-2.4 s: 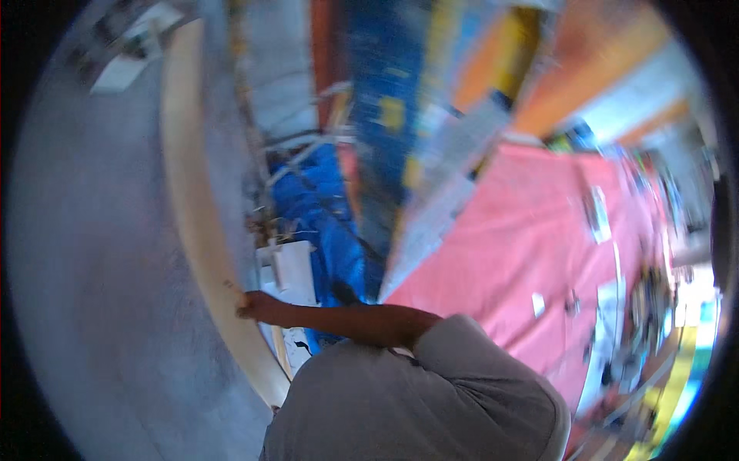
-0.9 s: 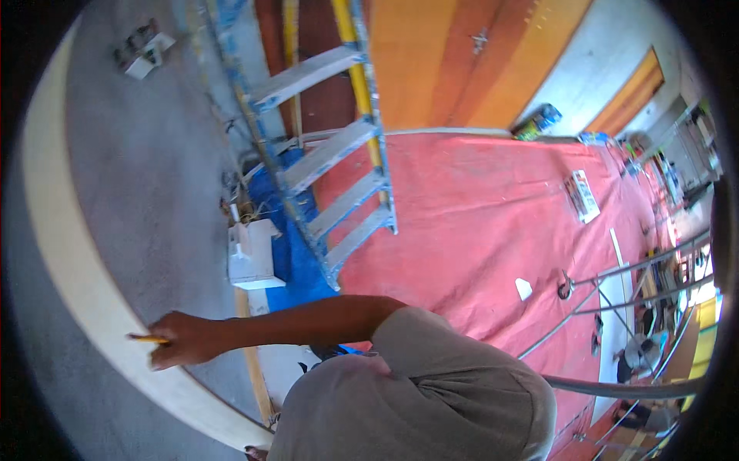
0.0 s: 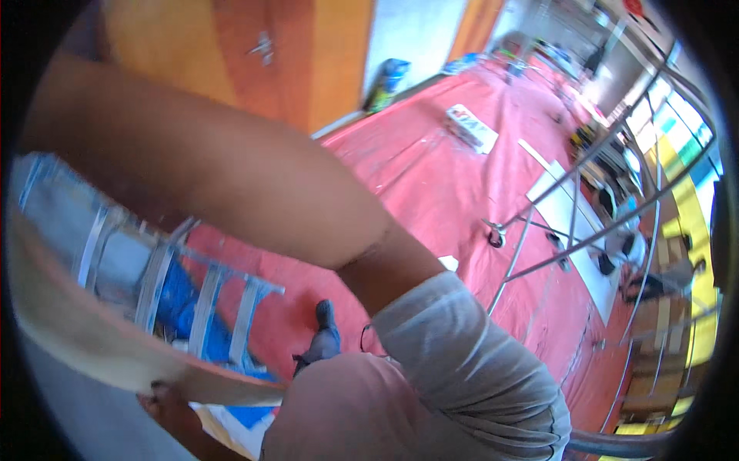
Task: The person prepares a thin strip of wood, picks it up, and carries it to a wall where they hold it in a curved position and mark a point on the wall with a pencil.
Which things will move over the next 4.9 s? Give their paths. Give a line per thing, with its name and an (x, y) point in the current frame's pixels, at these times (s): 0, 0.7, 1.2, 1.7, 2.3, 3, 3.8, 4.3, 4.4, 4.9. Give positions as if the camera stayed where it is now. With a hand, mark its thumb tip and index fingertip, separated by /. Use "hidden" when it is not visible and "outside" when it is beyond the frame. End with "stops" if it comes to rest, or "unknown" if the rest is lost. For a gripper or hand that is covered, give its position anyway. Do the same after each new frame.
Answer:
wide plywood plank: (92, 346) (232, 87) (295, 57) (306, 55) hidden hidden hidden hidden hidden hidden
yellow pencil: hidden (418, 68) (466, 169) (452, 166) (448, 180) (500, 187) (532, 178) (566, 145) (565, 139) (565, 136)
left hand: (153, 383)/(144, 374) (208, 60)/(198, 71) (268, 57)/(258, 60) (289, 74)/(280, 76) (314, 65)/(306, 64) (455, 124)/(451, 125) (521, 103)/(518, 104) (511, 105)/(507, 105) (514, 106)/(511, 105) (551, 101)/(549, 100)
right hand: (39, 129)/(59, 131) (407, 65)/(406, 73) (462, 168)/(462, 173) (447, 166)/(448, 172) (446, 182)/(445, 187) (497, 186)/(497, 192) (530, 176)/(529, 180) (563, 142)/(561, 144) (562, 137)/(561, 138) (565, 134)/(564, 136)

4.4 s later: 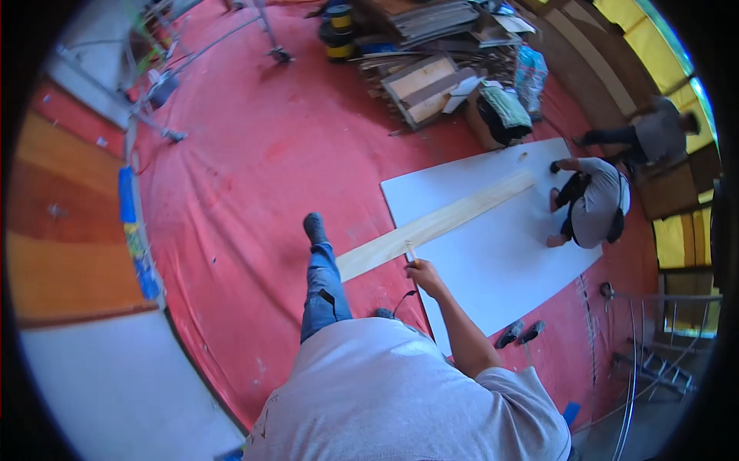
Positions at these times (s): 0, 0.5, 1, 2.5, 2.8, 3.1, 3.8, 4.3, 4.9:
yellow pencil: (411, 252) (377, 177) (353, 113) (343, 86) (312, 28) (297, 51) (340, 76) (349, 93) (343, 98)
thin wood strip: hidden hidden hidden (310, 55) outside outside (305, 34) (361, 45) (380, 64)
left hand: (291, 380)/(289, 383) (249, 134)/(244, 132) (302, 98)/(301, 100) (215, 58)/(215, 60) (200, 10)/(198, 13) (175, 19)/(172, 25) (215, 54)/(216, 58) (305, 58)/(307, 60) (343, 78)/(344, 80)
right hand: (407, 269)/(406, 268) (374, 183)/(377, 188) (355, 116)/(358, 121) (343, 86)/(345, 88) (316, 29)/(318, 29) (296, 52)/(300, 58) (334, 76)/(332, 83) (348, 93)/(348, 98) (344, 98)/(346, 100)

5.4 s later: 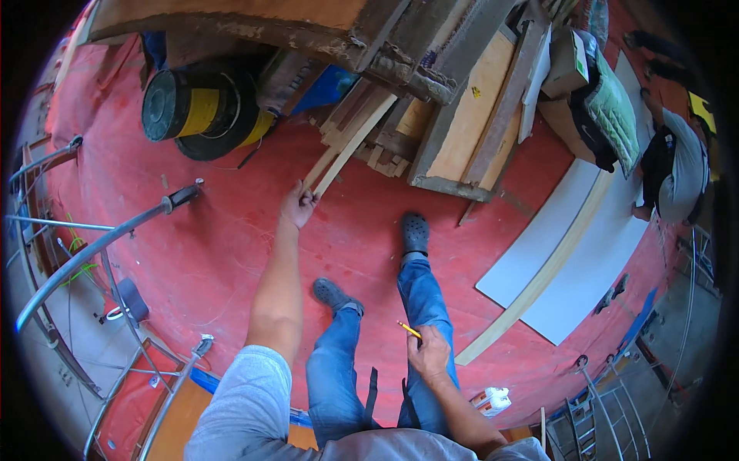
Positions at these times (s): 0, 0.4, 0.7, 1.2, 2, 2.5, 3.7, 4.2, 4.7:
yellow pencil: (411, 331) (403, 330) (409, 322) (351, 301) (231, 406) (223, 426) (280, 386) outside outside
thin wood strip: (343, 138) (317, 122) (317, 122) (317, 122) hidden hidden hidden hidden hidden
thin wood strip: (356, 141) (356, 141) (319, 173) (269, 328) hidden hidden outside outside outside
left hand: (297, 180)/(303, 183) (303, 167)/(293, 165) (277, 246)/(277, 243) (222, 441)/(218, 443) outside outside outside unknown
right hand: (414, 335)/(418, 331) (412, 334)/(417, 330) (410, 327)/(417, 326) (352, 311)/(360, 305) (238, 409)/(226, 402) (227, 425)/(211, 425) (293, 391)/(276, 382) outside outside

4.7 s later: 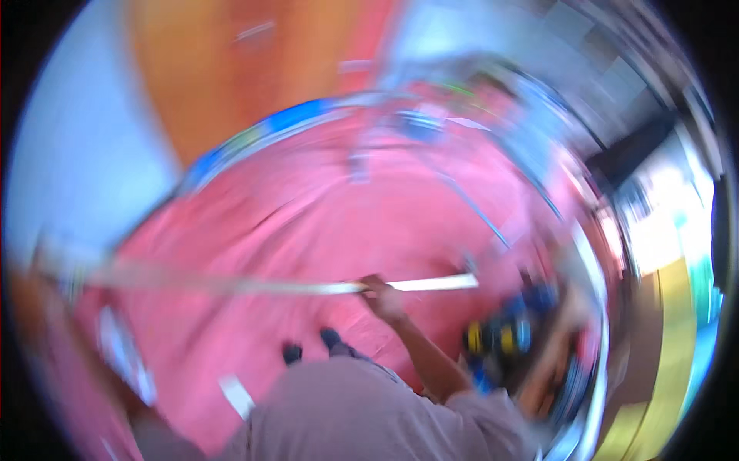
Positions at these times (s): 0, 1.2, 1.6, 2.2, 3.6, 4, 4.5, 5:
yellow pencil: (361, 287) (57, 284) hidden hidden hidden hidden hidden hidden
left hand: (61, 258)/(54, 250) (106, 425)/(106, 419) unknown
right hand: (362, 292)/(360, 284) (61, 302)/(61, 293) unknown

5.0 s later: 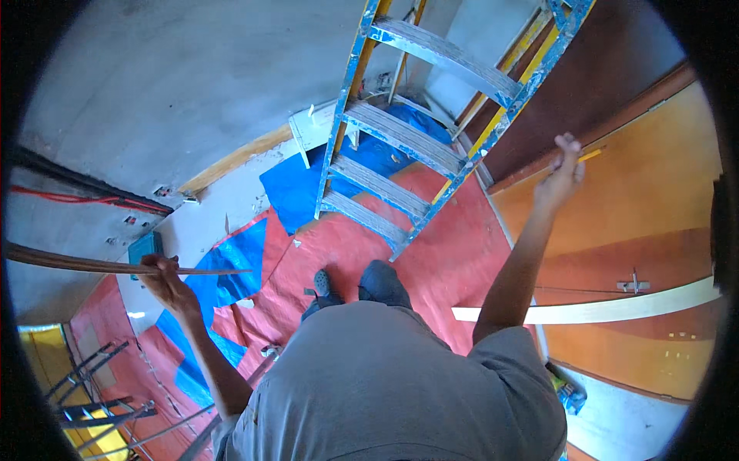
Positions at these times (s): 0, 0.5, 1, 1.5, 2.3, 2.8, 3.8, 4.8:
yellow pencil: (589, 156) (559, 68) hidden hidden hidden hidden hidden outside
thin wood strip: (115, 267) (283, 24) outside hidden hidden hidden outside (262, 3)
blue and yellow stepladder: (421, 98) (421, 98) (416, 103) (408, 105) (455, 145) (483, 185) (548, 167) (548, 167)
left hand: (162, 261)/(158, 258) (307, 26)/(312, 27) outside/(350, 7) outside outside (420, 10)/(431, 39) (199, 88)/(197, 99) (160, 67)/(141, 68)
right hand: (574, 144)/(565, 138) (545, 66)/(548, 65) (571, 85)/(550, 63) (557, 65)/(549, 58) (613, 120)/(611, 114) (626, 219)/(622, 197) (522, 83)/(551, 88) outside

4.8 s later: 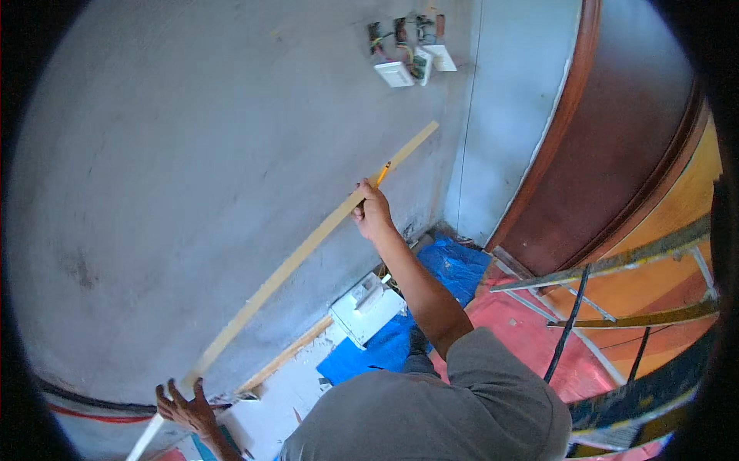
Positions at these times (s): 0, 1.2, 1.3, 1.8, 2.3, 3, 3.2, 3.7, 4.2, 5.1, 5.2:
yellow pencil: (382, 175) (494, 93) (477, 87) (461, 88) (457, 107) (452, 87) (446, 85) (435, 86) (439, 93) stops
thin wood strip: (289, 265) (322, 171) (315, 176) (369, 135) (371, 165) (350, 137) (341, 133) (332, 130) (334, 133) (332, 135) (330, 139)
left hand: (192, 381)/(166, 384) (199, 262)/(207, 259) (196, 262)/(204, 258) (203, 245)/(214, 244) (226, 280)/(233, 281) (205, 255)/(206, 252) (188, 255)/(193, 248) (203, 238)/(193, 246) (213, 232)/(203, 243) (221, 227)/(206, 238) (217, 236)/(205, 247)
right hand: (363, 179)/(359, 187) (488, 93)/(481, 98) (469, 87)/(460, 92) (448, 87)/(447, 89) (447, 110)/(446, 112) (439, 87)/(437, 88) (434, 83)/(431, 84) (424, 83)/(422, 84) stops

